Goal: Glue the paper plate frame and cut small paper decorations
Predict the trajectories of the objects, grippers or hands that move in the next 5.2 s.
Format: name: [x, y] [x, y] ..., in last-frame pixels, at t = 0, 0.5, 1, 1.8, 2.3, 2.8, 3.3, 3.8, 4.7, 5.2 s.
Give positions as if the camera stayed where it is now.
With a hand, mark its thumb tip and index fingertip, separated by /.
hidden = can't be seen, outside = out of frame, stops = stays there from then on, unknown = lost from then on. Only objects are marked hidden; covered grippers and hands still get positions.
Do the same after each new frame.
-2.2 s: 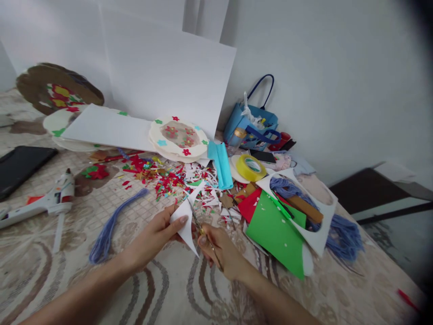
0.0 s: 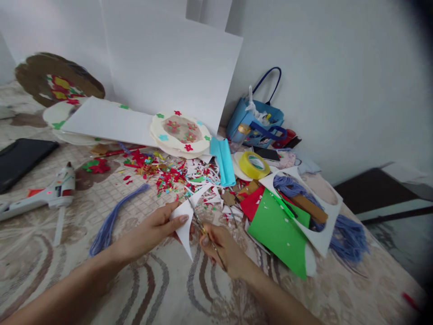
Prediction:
gold-handled scissors: [204, 234] [202, 232] [206, 230] [205, 232] [206, 228] [210, 220] [214, 212] [218, 223] [223, 242] [221, 241]
small white paper piece: [183, 223] [182, 229] [180, 224] [181, 216] [183, 211] [191, 232] [193, 223] [187, 222] [189, 226] [190, 225]
left hand: [191, 217]/[190, 224] [192, 222]/[188, 233] [189, 219]/[186, 224] [187, 215]/[185, 221] [188, 215]/[187, 213] [192, 231]/[198, 231] [189, 216]/[187, 211] [187, 214]/[189, 218] [189, 218]/[193, 221] [190, 217]/[194, 221]
right hand: [197, 237]/[207, 249] [201, 239]/[204, 252] [200, 233]/[209, 246] [202, 237]/[205, 250] [205, 231]/[204, 246] [201, 227]/[204, 233] [201, 222]/[205, 229] unknown

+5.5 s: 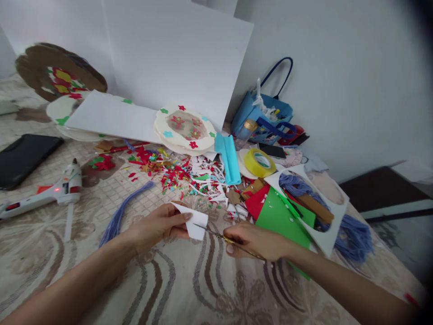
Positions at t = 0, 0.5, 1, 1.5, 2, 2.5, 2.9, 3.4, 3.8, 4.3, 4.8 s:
gold-handled scissors: [227, 239] [226, 240] [226, 237] [223, 240] [223, 238] [221, 237] [220, 234] [215, 222] [216, 200] [214, 202] [211, 217]
small white paper piece: [196, 223] [196, 225] [196, 223] [196, 227] [196, 226] [196, 226] [196, 225] [193, 215] [189, 206] [194, 214] [186, 199]
left hand: [195, 216]/[199, 218] [196, 217]/[199, 221] [195, 217]/[200, 219] [196, 221]/[199, 224] [197, 218]/[195, 221] [196, 218]/[196, 221] [196, 213]/[193, 218] [197, 219]/[191, 210] [192, 210]/[188, 206] [197, 221]/[196, 214] [186, 203]/[186, 200]
right hand: [221, 249]/[239, 250] [222, 253]/[238, 250] [221, 250]/[240, 247] [218, 256]/[235, 251] [218, 253]/[236, 251] [214, 251]/[231, 248] [217, 247]/[231, 244] [208, 232]/[221, 231] [210, 200]/[215, 215] [201, 210]/[204, 212] [203, 216]/[206, 226]

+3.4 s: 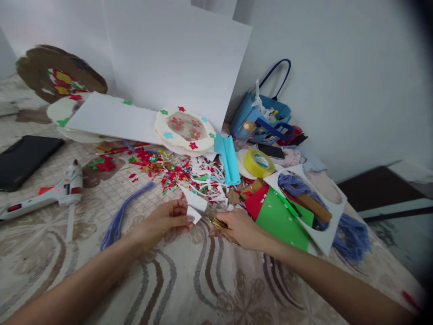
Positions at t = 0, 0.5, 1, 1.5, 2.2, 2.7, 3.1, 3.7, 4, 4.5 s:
gold-handled scissors: [215, 222] [217, 200] [214, 202] [211, 217] [207, 227] [206, 225] [205, 221] [208, 210] [208, 213] [214, 211]
small white paper piece: [194, 215] [189, 206] [195, 214] [187, 200] [185, 201] [184, 201] [183, 202] [192, 213] [194, 214] [192, 209]
left hand: [197, 219]/[191, 210] [193, 210]/[189, 207] [198, 221]/[196, 214] [187, 203]/[187, 200] [188, 202]/[188, 201] [188, 203]/[186, 203] [187, 203]/[186, 201] [195, 214]/[193, 213] [194, 213]/[195, 212] [193, 211]/[191, 207]
right hand: [208, 232]/[221, 231] [210, 201]/[215, 215] [201, 210]/[205, 212] [204, 216]/[207, 226] [195, 226]/[209, 235] [195, 225]/[209, 238] [198, 219]/[205, 234] [194, 218]/[200, 220] [195, 220]/[202, 224] [200, 216]/[204, 221]

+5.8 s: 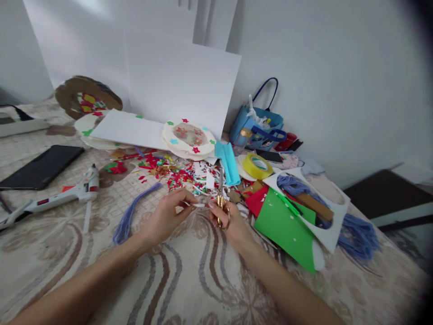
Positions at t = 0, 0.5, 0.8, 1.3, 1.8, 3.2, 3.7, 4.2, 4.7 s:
left hand: [194, 206]/[197, 206] [201, 212]/[203, 203] [203, 210]/[201, 212] [202, 217]/[200, 209] [198, 214]/[202, 205] [199, 217]/[202, 209] [199, 218]/[201, 213] [201, 209]/[201, 213] [203, 213]/[200, 212]
right hand: [209, 204]/[210, 210] [208, 205]/[208, 210] [206, 208]/[206, 210] [204, 210]/[206, 213] [207, 206]/[209, 212] [203, 210]/[207, 215] stops

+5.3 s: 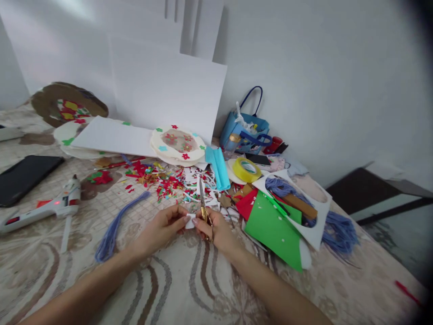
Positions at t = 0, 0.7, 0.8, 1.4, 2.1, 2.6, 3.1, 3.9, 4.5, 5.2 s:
gold-handled scissors: [204, 210] [206, 207] [209, 208] [200, 224] [198, 226] [199, 227] [201, 227] [217, 211] [203, 225] [203, 226]
small white paper piece: [190, 221] [188, 215] [186, 212] [180, 205] [180, 206] [179, 206] [181, 210] [183, 209] stops
left hand: [192, 218]/[191, 220] [190, 215]/[192, 216] [188, 212]/[189, 212] [182, 206]/[180, 204] [183, 206]/[180, 205] [181, 206]/[180, 205] [183, 209]/[182, 203] [185, 210]/[183, 207] [187, 209]/[185, 205] [188, 213]/[185, 210]
right hand: [192, 219]/[197, 222] [199, 212]/[200, 222] [204, 209]/[201, 223] [193, 229]/[197, 239] [191, 233]/[201, 244] [191, 235]/[200, 243] [194, 232]/[205, 243] [209, 215]/[216, 222] [195, 235]/[206, 241] [194, 236]/[210, 242]

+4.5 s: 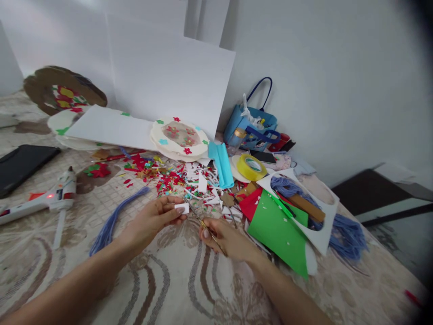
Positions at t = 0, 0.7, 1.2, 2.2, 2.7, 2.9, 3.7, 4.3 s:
left hand: [187, 209]/[186, 203] [188, 212]/[185, 208] [186, 210]/[184, 204] [185, 209]/[183, 209] [187, 212]/[183, 213] [187, 215]/[183, 216] [187, 213]/[183, 215] [187, 215]/[185, 218]

